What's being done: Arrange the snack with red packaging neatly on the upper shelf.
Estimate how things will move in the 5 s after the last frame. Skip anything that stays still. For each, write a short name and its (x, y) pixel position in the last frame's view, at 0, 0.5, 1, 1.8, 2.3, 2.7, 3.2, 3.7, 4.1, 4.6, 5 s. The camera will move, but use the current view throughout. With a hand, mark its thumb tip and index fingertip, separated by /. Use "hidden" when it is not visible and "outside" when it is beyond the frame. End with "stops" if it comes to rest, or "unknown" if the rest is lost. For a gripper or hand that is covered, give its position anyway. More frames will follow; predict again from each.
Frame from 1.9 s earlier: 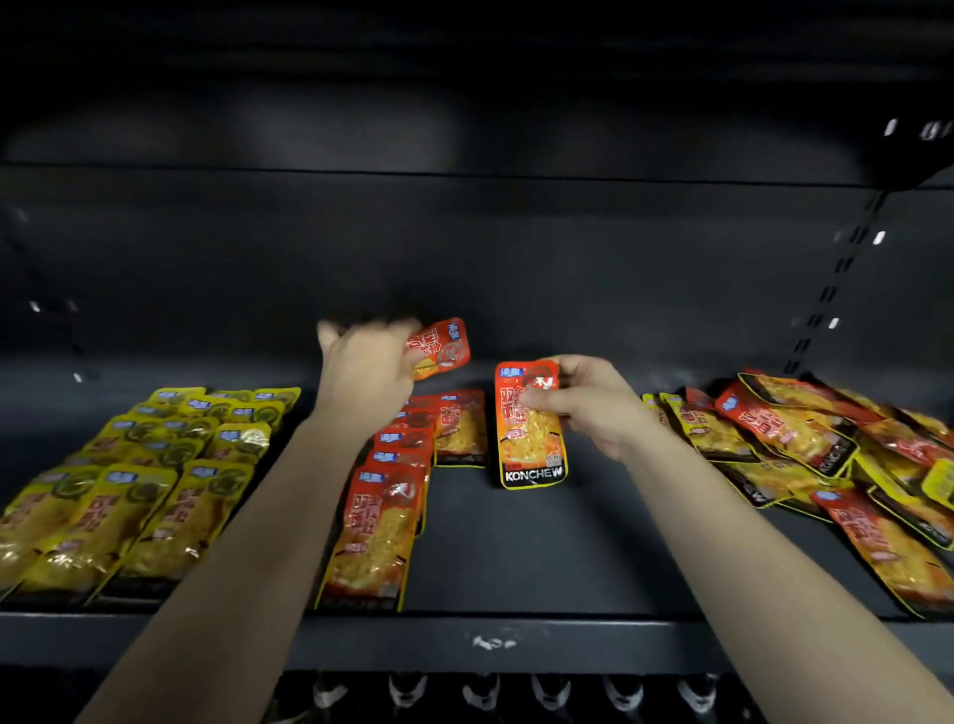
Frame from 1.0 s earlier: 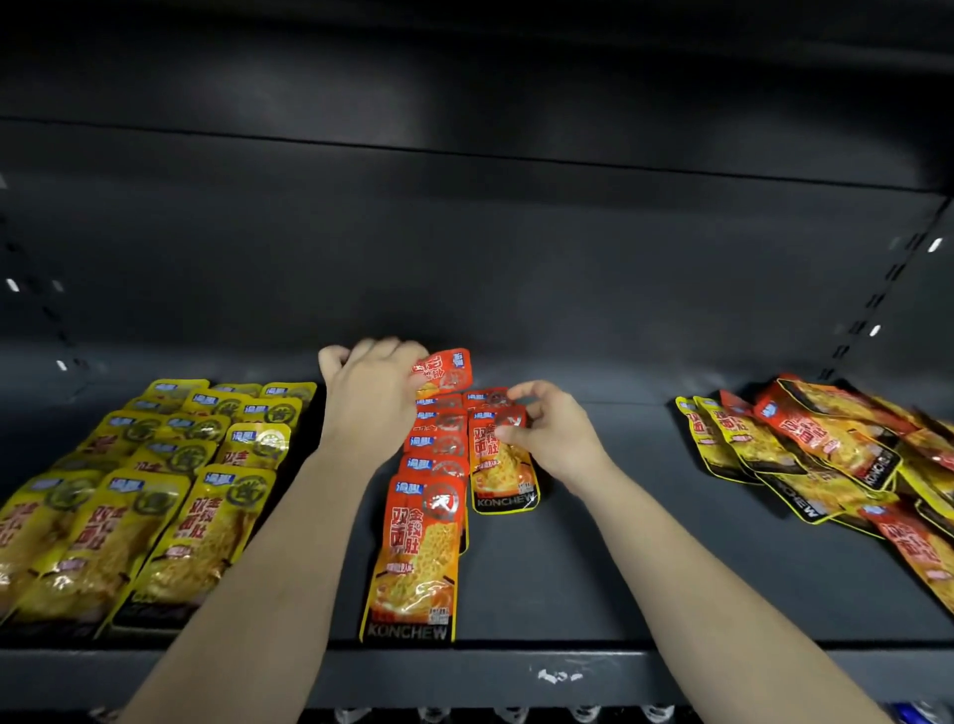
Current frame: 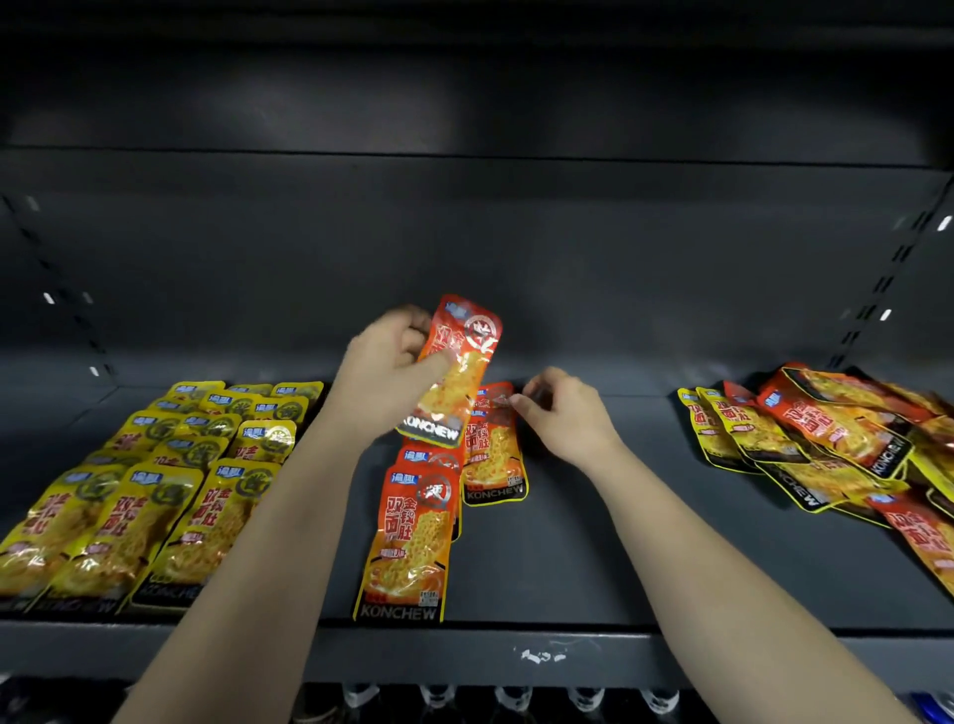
red snack packet: (452, 372) (499, 453) (496, 474) stops
red snack packet: (835, 425) (835, 425) (835, 425) (835, 425) (835, 425) (835, 425) (834, 420) (889, 417) (862, 434) (869, 412) (875, 436)
red snack packet: (921, 537) (921, 537) (921, 537) (921, 537) (921, 537) (921, 537) (921, 537) (921, 537) (921, 537) (921, 537) (942, 560)
left hand: (456, 354)/(448, 339) (496, 442)/(507, 396) (497, 457)/(500, 407) (513, 421)/(505, 403) (668, 393)/(647, 383) (797, 405)/(779, 396) (780, 417)/(762, 407) (825, 401)/(794, 397) (849, 425)/(818, 397) (829, 415)/(821, 374) (822, 433)/(829, 411)
right hand: (512, 395)/(527, 398) (552, 381)/(561, 383) (557, 399)/(563, 398) (560, 399)/(562, 396) (693, 406)/(690, 396) (815, 424)/(812, 418) (826, 433)/(857, 403) (856, 416)/(864, 408) (837, 447)/(861, 443) (914, 513)/outside (901, 537)/outside

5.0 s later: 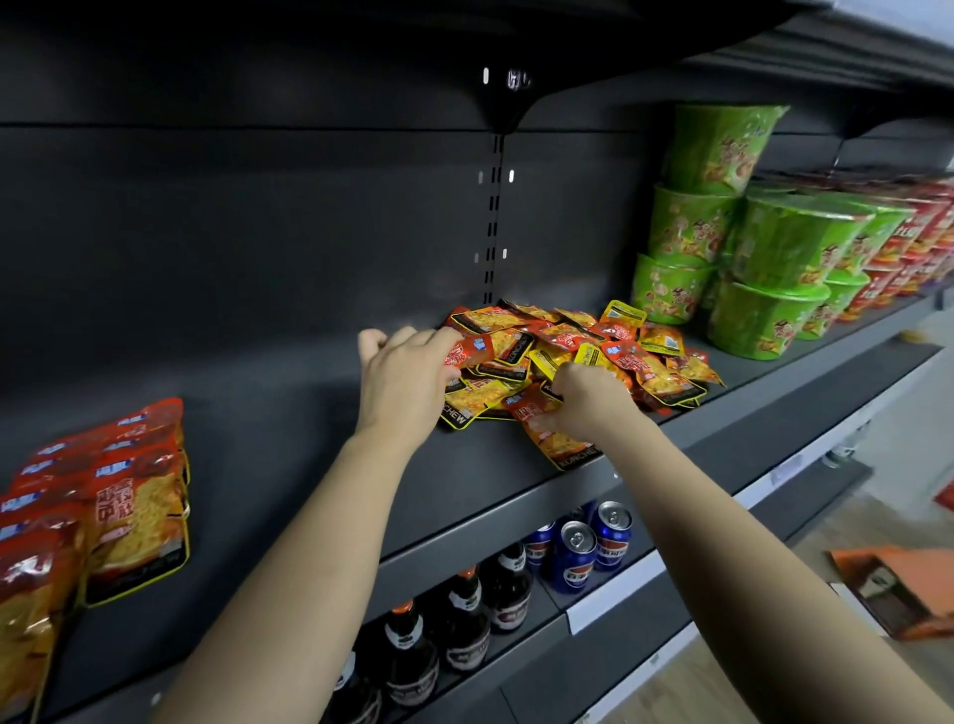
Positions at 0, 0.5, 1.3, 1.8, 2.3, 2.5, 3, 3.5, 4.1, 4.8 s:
red snack packet: (464, 354) (465, 359) (234, 405) outside outside outside outside (99, 370) (211, 401) (216, 422)
red snack packet: (553, 428) (556, 410) (384, 409) (173, 515) (121, 587) (127, 596) (122, 604) (136, 594) stops
left hand: (452, 361)/(452, 341) (448, 362)/(450, 340) (233, 403)/(238, 381) outside outside outside outside (135, 372)/(118, 341) (232, 387)/(205, 347) (234, 423)/(211, 351)
right hand: (525, 422)/(561, 401) (530, 410)/(539, 356) (348, 382)/(356, 375) (133, 477)/(169, 452) (132, 543)/(161, 517) (132, 553)/(164, 519) (143, 514)/(189, 479) (277, 419)/(283, 411) (306, 381)/(309, 378) (312, 385)/(311, 376)

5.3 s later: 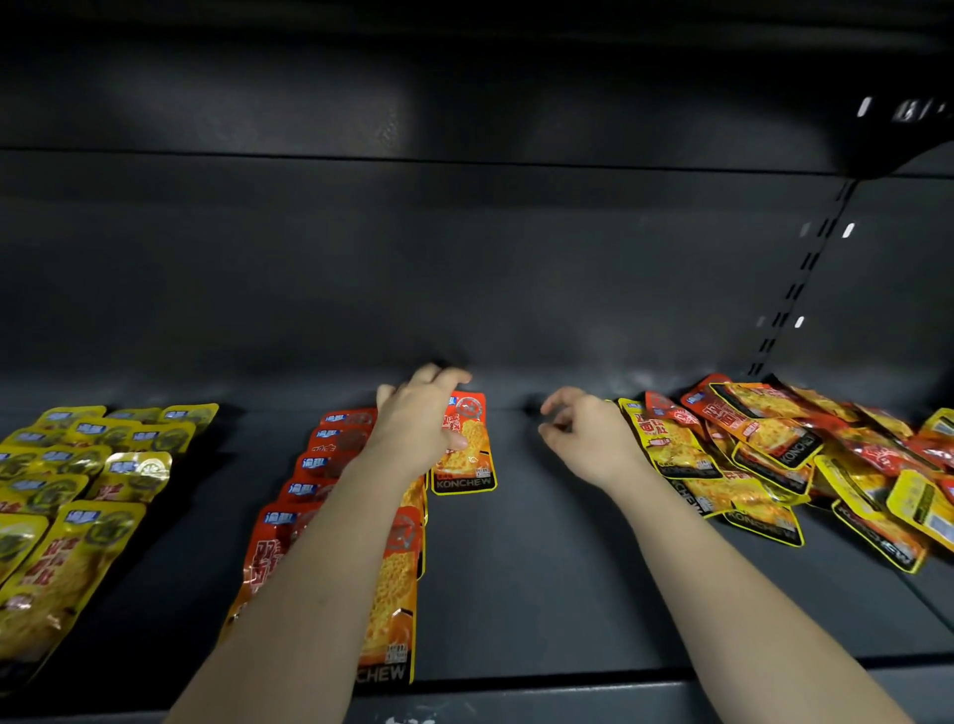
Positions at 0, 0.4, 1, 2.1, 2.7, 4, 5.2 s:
red snack packet: (760, 400) (760, 400) (760, 400) hidden hidden (633, 353) (606, 383)
left hand: (467, 436)/(468, 371) (466, 433)/(471, 366) (539, 398)/(534, 365) (670, 425)/(664, 392) (663, 418)/(662, 387) (644, 362)/(621, 333) (604, 377)/(595, 364)
right hand: (543, 425)/(542, 412) (543, 427)/(542, 413) (602, 409)/(596, 402) (742, 407)/(734, 401) (716, 408)/(733, 393) (719, 331)/(701, 362) (675, 419)/(684, 384)

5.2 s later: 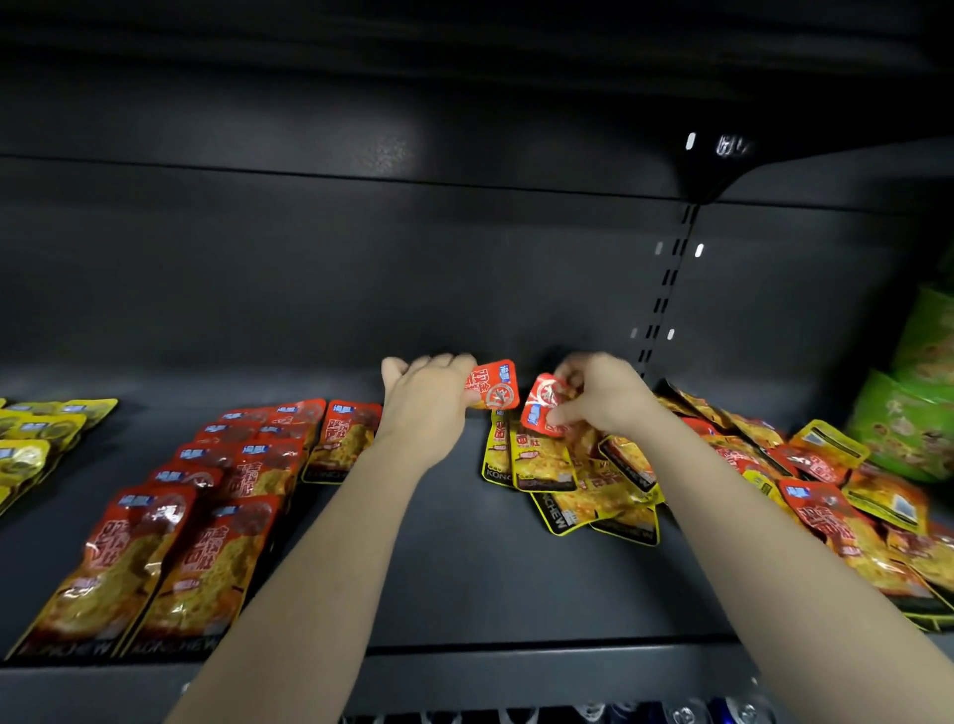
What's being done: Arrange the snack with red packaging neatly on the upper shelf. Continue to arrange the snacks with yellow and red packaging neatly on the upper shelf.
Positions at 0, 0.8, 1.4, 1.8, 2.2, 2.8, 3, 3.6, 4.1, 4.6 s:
red snack packet: (487, 387) (351, 361) (299, 366) (301, 369) (299, 358) (318, 446) (325, 464) (327, 479) stops
red snack packet: (549, 408) (433, 406) (345, 451) (343, 459) (341, 454) (345, 440) (346, 435) (349, 420) stops
left hand: (475, 378)/(470, 366) (335, 355)/(330, 343) (280, 367)/(278, 353) (284, 368)/(283, 356) (280, 356)/(277, 347) (328, 430)/(322, 366) (334, 447)/(332, 394) (336, 463)/(327, 404) (345, 435)/(342, 394) (488, 435)/(480, 394)
right hand: (547, 421)/(557, 388) (428, 380)/(438, 366) (355, 421)/(365, 410) (345, 425)/(364, 417) (353, 414)/(379, 400) (409, 403)/(417, 389) (411, 417)/(418, 397) (410, 431)/(416, 418) (421, 411)/(420, 397) (541, 415)/(534, 401)

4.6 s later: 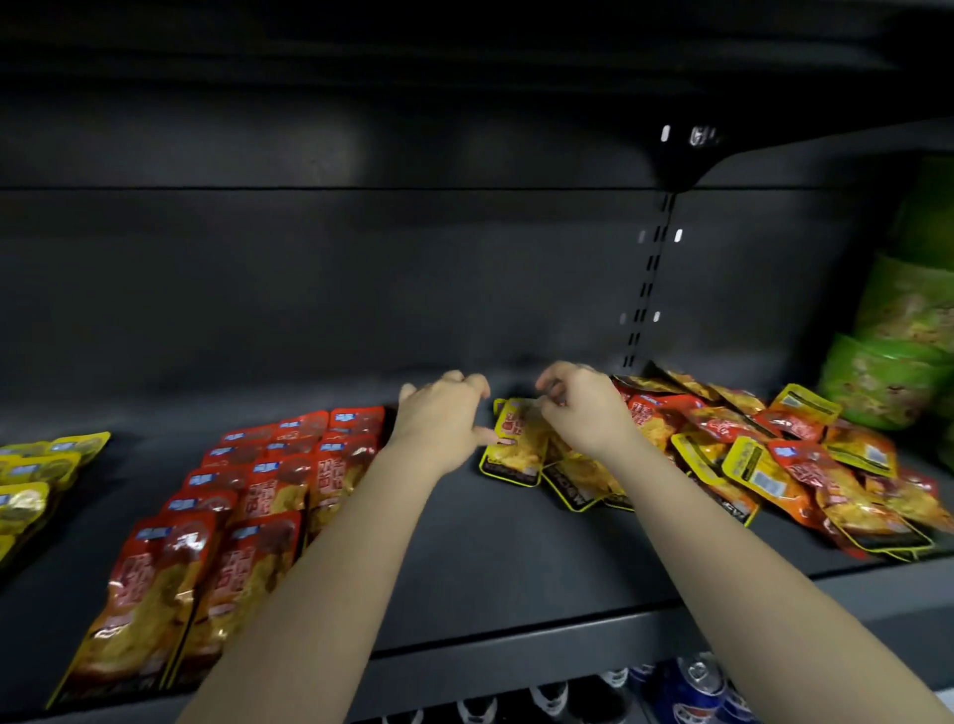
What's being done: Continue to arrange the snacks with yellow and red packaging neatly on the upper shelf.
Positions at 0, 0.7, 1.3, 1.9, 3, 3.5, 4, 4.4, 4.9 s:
yellow snack packet: (517, 440) (505, 400) (568, 395) (569, 394) (197, 382) (6, 473) outside outside outside
yellow snack packet: hidden (513, 441) (513, 441) (505, 438) (62, 355) outside outside outside outside
left hand: (498, 429)/(485, 390) (514, 394)/(482, 349) (517, 420)/(499, 402) (505, 436)/(499, 378) (39, 377)/(75, 362) outside outside outside outside
right hand: (545, 405)/(537, 393) (559, 392)/(560, 387) (556, 393)/(563, 382) (557, 391)/(567, 383) (201, 368)/(223, 359) (11, 457)/(33, 442) outside outside outside

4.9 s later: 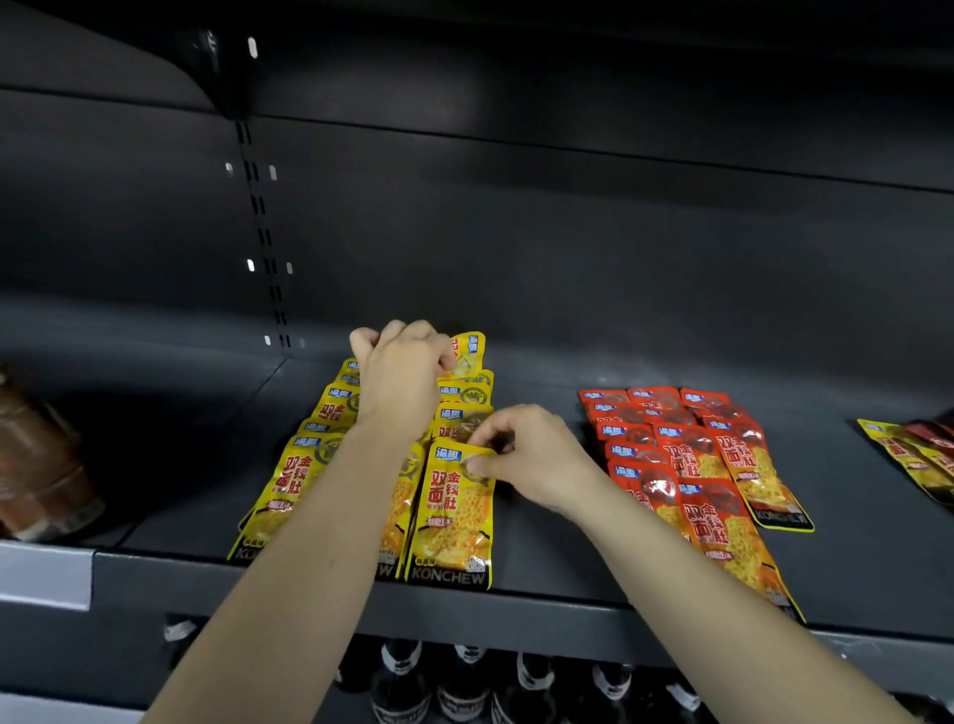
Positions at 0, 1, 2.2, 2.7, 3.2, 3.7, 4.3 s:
yellow snack packet: (462, 355) (462, 360) (463, 361) (466, 362) (465, 364) (492, 335) (521, 398)
left hand: (421, 365)/(447, 362) (424, 366)/(449, 367) (424, 368)/(447, 370) (425, 369)/(448, 373) (428, 369)/(451, 373) (465, 345)/(483, 341) (527, 386)/(531, 373)
right hand: (460, 464)/(464, 452) (494, 432)/(470, 433) (459, 432)/(461, 434) (461, 446)/(464, 427) (455, 466)/(484, 445) (499, 425)/(516, 416) (610, 391)/(612, 394)

